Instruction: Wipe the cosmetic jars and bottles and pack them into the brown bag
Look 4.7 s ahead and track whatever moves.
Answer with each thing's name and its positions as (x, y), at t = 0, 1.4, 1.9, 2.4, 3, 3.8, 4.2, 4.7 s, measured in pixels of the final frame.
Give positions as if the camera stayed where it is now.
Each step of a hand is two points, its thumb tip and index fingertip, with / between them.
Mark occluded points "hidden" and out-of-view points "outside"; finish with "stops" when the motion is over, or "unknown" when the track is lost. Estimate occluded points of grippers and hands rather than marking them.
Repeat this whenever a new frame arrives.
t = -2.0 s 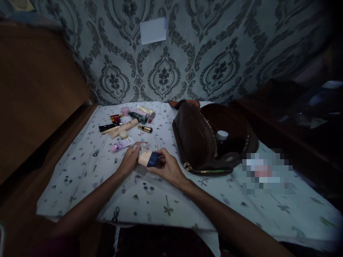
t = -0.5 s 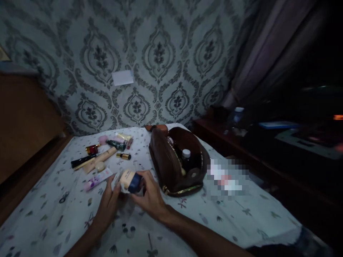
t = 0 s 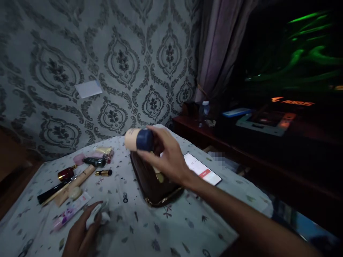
pink jar: (79, 159) (79, 159) (79, 159) (79, 159) (79, 159) (76, 158) (93, 189) (104, 215)
white wipe: (99, 214) (100, 211) (93, 214) (83, 189) (76, 172) (81, 192) (85, 211) (81, 223)
left hand: (99, 216)/(103, 204) (100, 211)/(104, 204) (96, 208)/(101, 207) unknown
right hand: (138, 152)/(140, 129) (144, 148)/(142, 141) (137, 140)/(137, 141) (91, 226)/(86, 233) (93, 227)/(89, 233) (94, 224)/(89, 230) (91, 205)/(95, 192) (102, 227)/(101, 207)

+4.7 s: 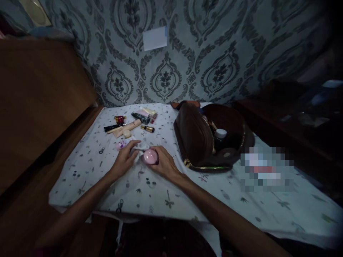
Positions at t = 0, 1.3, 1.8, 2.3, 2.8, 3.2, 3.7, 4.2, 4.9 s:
pink jar: (151, 156) (151, 157) (151, 158) (150, 155) (153, 158) (149, 156) (151, 158) (153, 151) (156, 151)
white wipe: (139, 152) (145, 159) (146, 152) (144, 155) (150, 151) (144, 151) (150, 152) (143, 163) (150, 151)
left hand: (139, 151)/(141, 143) (144, 161)/(150, 158) (144, 159)/(148, 156) (151, 164)/(146, 147) (149, 160)/(151, 149) (144, 152)/(147, 147) (145, 154)/(149, 153) (147, 154)/(141, 156) (146, 157)/(151, 152)
right hand: (149, 162)/(150, 150) (147, 167)/(148, 151) (147, 166)/(147, 150) (148, 158)/(149, 148) (152, 153)/(149, 148) (149, 162)/(150, 150) (150, 162)/(150, 151) (149, 160)/(157, 146) (150, 158)/(156, 146)

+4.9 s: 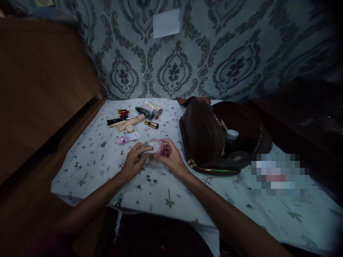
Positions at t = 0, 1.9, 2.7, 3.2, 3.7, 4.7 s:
pink jar: (160, 148) (152, 151) (173, 144) (173, 145) (167, 144) (163, 145)
white wipe: (153, 148) (147, 146) (150, 169) (155, 157) (160, 145) (156, 143)
left hand: (149, 154)/(154, 149) (143, 154)/(147, 149) (150, 152)/(153, 140) unknown
right hand: (153, 155)/(160, 143) (151, 142)/(150, 141) (172, 156)/(168, 134) (165, 157)/(169, 133) (160, 152)/(165, 139) (160, 151)/(165, 140)

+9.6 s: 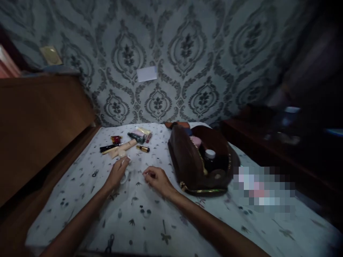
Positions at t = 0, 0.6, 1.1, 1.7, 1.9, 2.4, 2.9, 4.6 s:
red jar with gold lid: (116, 140) (116, 140) (118, 140) (151, 173) (148, 178) (146, 175) (144, 171) (147, 177)
white wipe: (125, 170) (106, 139) (119, 150) (145, 172) (142, 176) (139, 171) (136, 177) (138, 189)
left hand: (128, 157)/(128, 165) (106, 134)/(106, 136) (120, 138)/(115, 138) (149, 176)/(150, 163) (147, 178)/(150, 168) (144, 166)/(144, 172) (146, 168)/(143, 164) (145, 163)/(146, 171)
right hand: (145, 176)/(143, 177) (143, 180)/(142, 183) (144, 179)/(142, 182) (151, 168)/(148, 167) (148, 173)/(145, 173) (141, 183)/(143, 170) (143, 182)/(146, 169) (145, 182)/(145, 169)

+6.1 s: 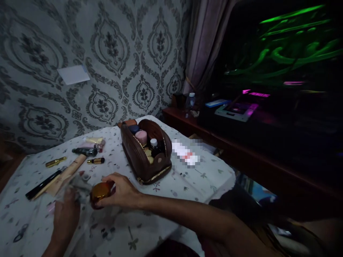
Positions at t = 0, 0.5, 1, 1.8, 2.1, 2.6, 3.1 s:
red jar with gold lid: (101, 193) (106, 195) (104, 195) (101, 195) (106, 191) (105, 194) (92, 200)
white wipe: hidden (99, 197) (100, 188) (92, 192) (96, 194) (98, 194) (84, 207)

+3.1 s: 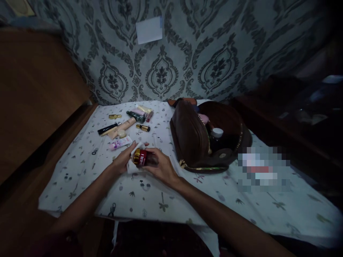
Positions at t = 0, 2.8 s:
red jar with gold lid: (140, 157) (211, 118)
right hand: (142, 166)/(144, 151) (204, 132)/(211, 112)

